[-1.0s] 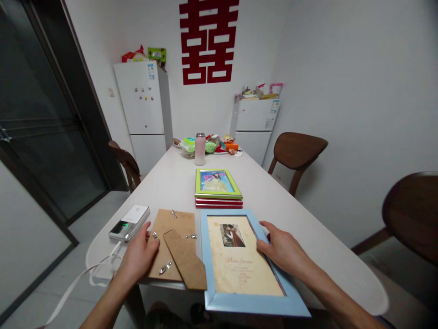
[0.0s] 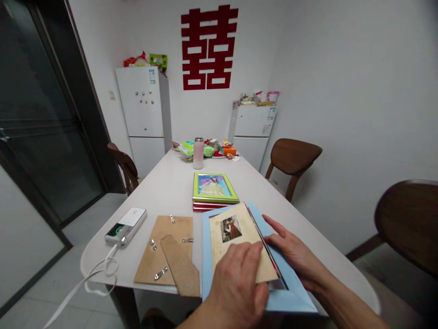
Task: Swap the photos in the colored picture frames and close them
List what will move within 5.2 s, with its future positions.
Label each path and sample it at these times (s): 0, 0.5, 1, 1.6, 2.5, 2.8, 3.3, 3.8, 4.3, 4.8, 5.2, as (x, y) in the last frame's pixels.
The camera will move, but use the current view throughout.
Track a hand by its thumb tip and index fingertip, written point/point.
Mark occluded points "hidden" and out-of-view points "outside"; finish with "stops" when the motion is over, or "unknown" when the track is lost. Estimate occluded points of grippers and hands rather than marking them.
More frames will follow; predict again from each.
brown backing board with stand: (168, 249) (168, 249) (168, 249) (168, 249) (168, 249) (168, 249) (168, 249) (227, 250) (237, 249) (240, 250) (241, 251)
pink wedding photo with cream paper insert: (239, 243) (202, 246) (205, 249) (210, 225) (244, 253) (243, 254) (243, 256) (243, 256) hidden hidden hidden
left hand: (262, 283)/(263, 242) (180, 259)/(181, 243) (194, 279)/(192, 247) (205, 239)/(208, 223) (246, 316)/(235, 270) (247, 322)/(234, 268) (153, 291)/(157, 253) (223, 297)/(216, 255) (237, 288)/(231, 264) (242, 321)/(233, 281) (239, 318)/(232, 280)
right hand: (263, 233)/(261, 216) (266, 239)/(265, 230) (238, 241)/(235, 229) (228, 226)/(224, 216) (252, 232)/(244, 222) (248, 235)/(244, 221) (171, 293)/(171, 253) (259, 284)/(240, 261) (264, 281)/(251, 262) (255, 237)/(250, 239) (258, 241)/(254, 245)

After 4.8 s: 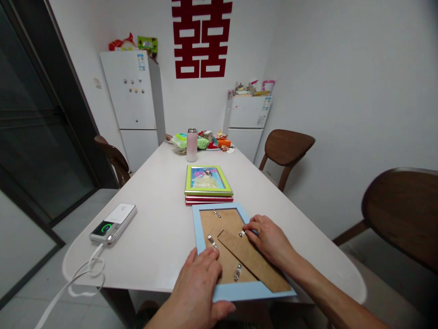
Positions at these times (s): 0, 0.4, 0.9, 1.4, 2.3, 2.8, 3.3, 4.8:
light blue picture frame: (233, 245) (234, 245) (230, 246) (228, 245) (229, 246) (230, 245) (283, 228) (279, 220)
brown backing board with stand: (232, 244) (233, 245) (230, 246) (230, 245) (228, 242) (230, 242) (268, 221) hidden
lime green picture frame: (207, 178) (207, 178) (207, 178) (207, 178) (207, 178) (207, 178) (207, 178) (205, 189)
blue bridal photo with cream paper insert: (207, 177) (207, 177) (207, 177) (207, 177) (207, 177) (207, 177) (207, 177) (205, 188)
left hand: (233, 316)/(225, 275) (230, 313)/(224, 275) (226, 314)/(220, 277) (227, 310)/(221, 273) (225, 310)/(221, 276) (233, 308)/(231, 274) (293, 293)/(264, 250) (199, 199)/(200, 198)
right hand: (248, 229)/(243, 231) (251, 234)/(247, 237) (223, 214)/(221, 219) (217, 210)/(219, 212) (225, 258)/(219, 262) (254, 252)/(243, 238) unknown

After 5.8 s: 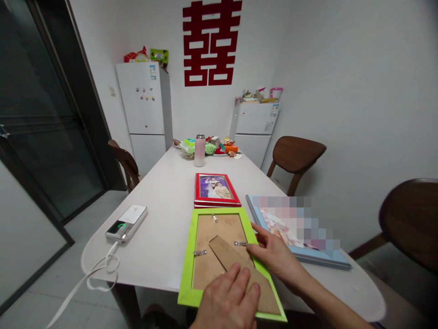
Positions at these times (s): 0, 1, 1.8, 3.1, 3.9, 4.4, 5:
lime green picture frame: (226, 256) (224, 257) (224, 255) (227, 253) (227, 253) (238, 257) (242, 253)
tan backing board with stand: (225, 251) (223, 253) (223, 252) (224, 248) (172, 239) (171, 249) (162, 248)
blue bridal photo with cream paper insert: hidden hidden hidden hidden (227, 249) (236, 253) (217, 229)
left hand: (259, 308)/(259, 286) (237, 324)/(232, 273) (212, 313)/(202, 254) (213, 307)/(203, 249) (160, 237)/(159, 230) (152, 243)/(149, 227) (223, 264)/(226, 228)
right hand: (248, 246)/(242, 222) (238, 242)/(230, 234) (214, 220)/(213, 223) (230, 268)/(223, 246) (251, 252)/(248, 238) (264, 250)/(259, 224) (256, 238)/(255, 217)

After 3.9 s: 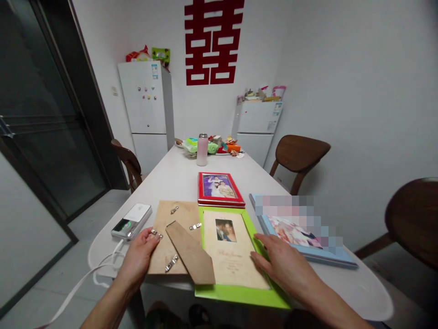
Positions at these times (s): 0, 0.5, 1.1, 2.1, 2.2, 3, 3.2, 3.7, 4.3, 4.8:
lime green picture frame: (234, 252) (243, 255) (248, 252) (237, 252) stops
tan backing board with stand: (177, 238) (176, 247) (169, 245) (169, 245) (169, 245) (169, 245) (169, 245) (169, 245) (173, 246) (171, 233)
blue bridal photo with cream paper insert: (231, 248) (241, 251) (223, 227) (193, 243) (193, 241) (248, 244) (246, 247) (235, 245) stops
left hand: (165, 236)/(164, 229) (157, 241)/(154, 225) (229, 261)/(232, 226) (199, 277)/(200, 241) (201, 275)/(205, 239) (209, 241)/(202, 222) (216, 267)/(215, 241) (225, 283)/(225, 255) (160, 288)/(164, 247) (172, 270)/(168, 239)
right hand: (255, 250)/(252, 237) (269, 248)/(263, 223) (261, 237)/(260, 215) (210, 236)/(203, 231) (207, 233)/(200, 229) (263, 231)/(251, 212) (257, 235)/(244, 216) (248, 230)/(243, 228) (208, 250)/(207, 234) (196, 268)/(185, 239)

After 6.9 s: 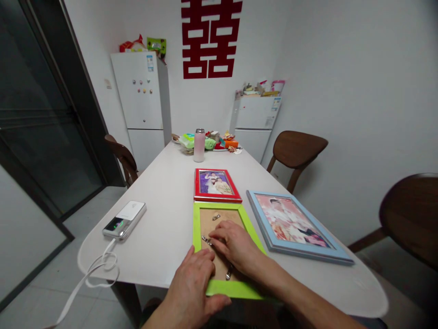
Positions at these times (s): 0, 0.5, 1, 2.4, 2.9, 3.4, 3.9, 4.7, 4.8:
lime green picture frame: (230, 246) (231, 246) (230, 246) (261, 243) (298, 209) (293, 215) (294, 219) stops
tan backing board with stand: (229, 243) (228, 244) (228, 243) (272, 231) hidden hidden hidden hidden hidden
blue bridal photo with cream paper insert: hidden hidden hidden hidden (300, 207) (293, 212) (294, 217) stops
red picture frame: (216, 184) (216, 184) (216, 184) (216, 184) (216, 184) (216, 184) (218, 182) (228, 220) (237, 220)
purple wedding photo with cream paper insert: (216, 183) (216, 183) (216, 183) (216, 183) (216, 183) (216, 183) (217, 180) (230, 218) hidden
left hand: (229, 305)/(219, 275) (227, 309)/(220, 277) (226, 307)/(219, 272) (268, 299)/(258, 283) (292, 234)/(267, 207) (284, 239)/(272, 219) (220, 210)/(217, 207) (222, 234)/(219, 218) (237, 259)/(237, 235)
right hand: (215, 238)/(210, 241) (213, 227)/(211, 230) (216, 209)/(217, 212) unknown

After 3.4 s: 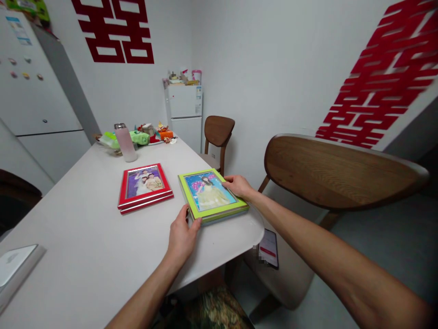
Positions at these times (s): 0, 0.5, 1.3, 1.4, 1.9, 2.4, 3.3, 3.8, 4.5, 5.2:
red picture frame: (144, 184) (145, 184) (133, 232) (136, 230) (145, 261) (146, 261) (140, 264) stops
brown backing board with stand: hidden hidden hidden (127, 234) (144, 259) (146, 257) (145, 260) (145, 259) (146, 257) (83, 273)
purple wedding photo with cream paper insert: (144, 182) (145, 182) (140, 227) hidden hidden hidden hidden hidden hidden (143, 262)
left hand: (201, 220)/(192, 205) (142, 216)/(140, 214) (111, 259)/(109, 240) (123, 284)/(119, 257) (169, 304)/(176, 289) (170, 302)/(175, 288) (106, 294)/(111, 260) (107, 291)/(113, 258) (110, 289)/(112, 258) (44, 288)/(55, 285)
right hand: (222, 181)/(223, 180) (145, 205)/(143, 197) (138, 214)/(144, 193) (145, 212)/(152, 191) (170, 242)/(170, 218) (172, 240)/(166, 233) (119, 250)/(124, 254) (136, 228)/(135, 225) (147, 275)/(143, 255) (136, 258)/(135, 243)

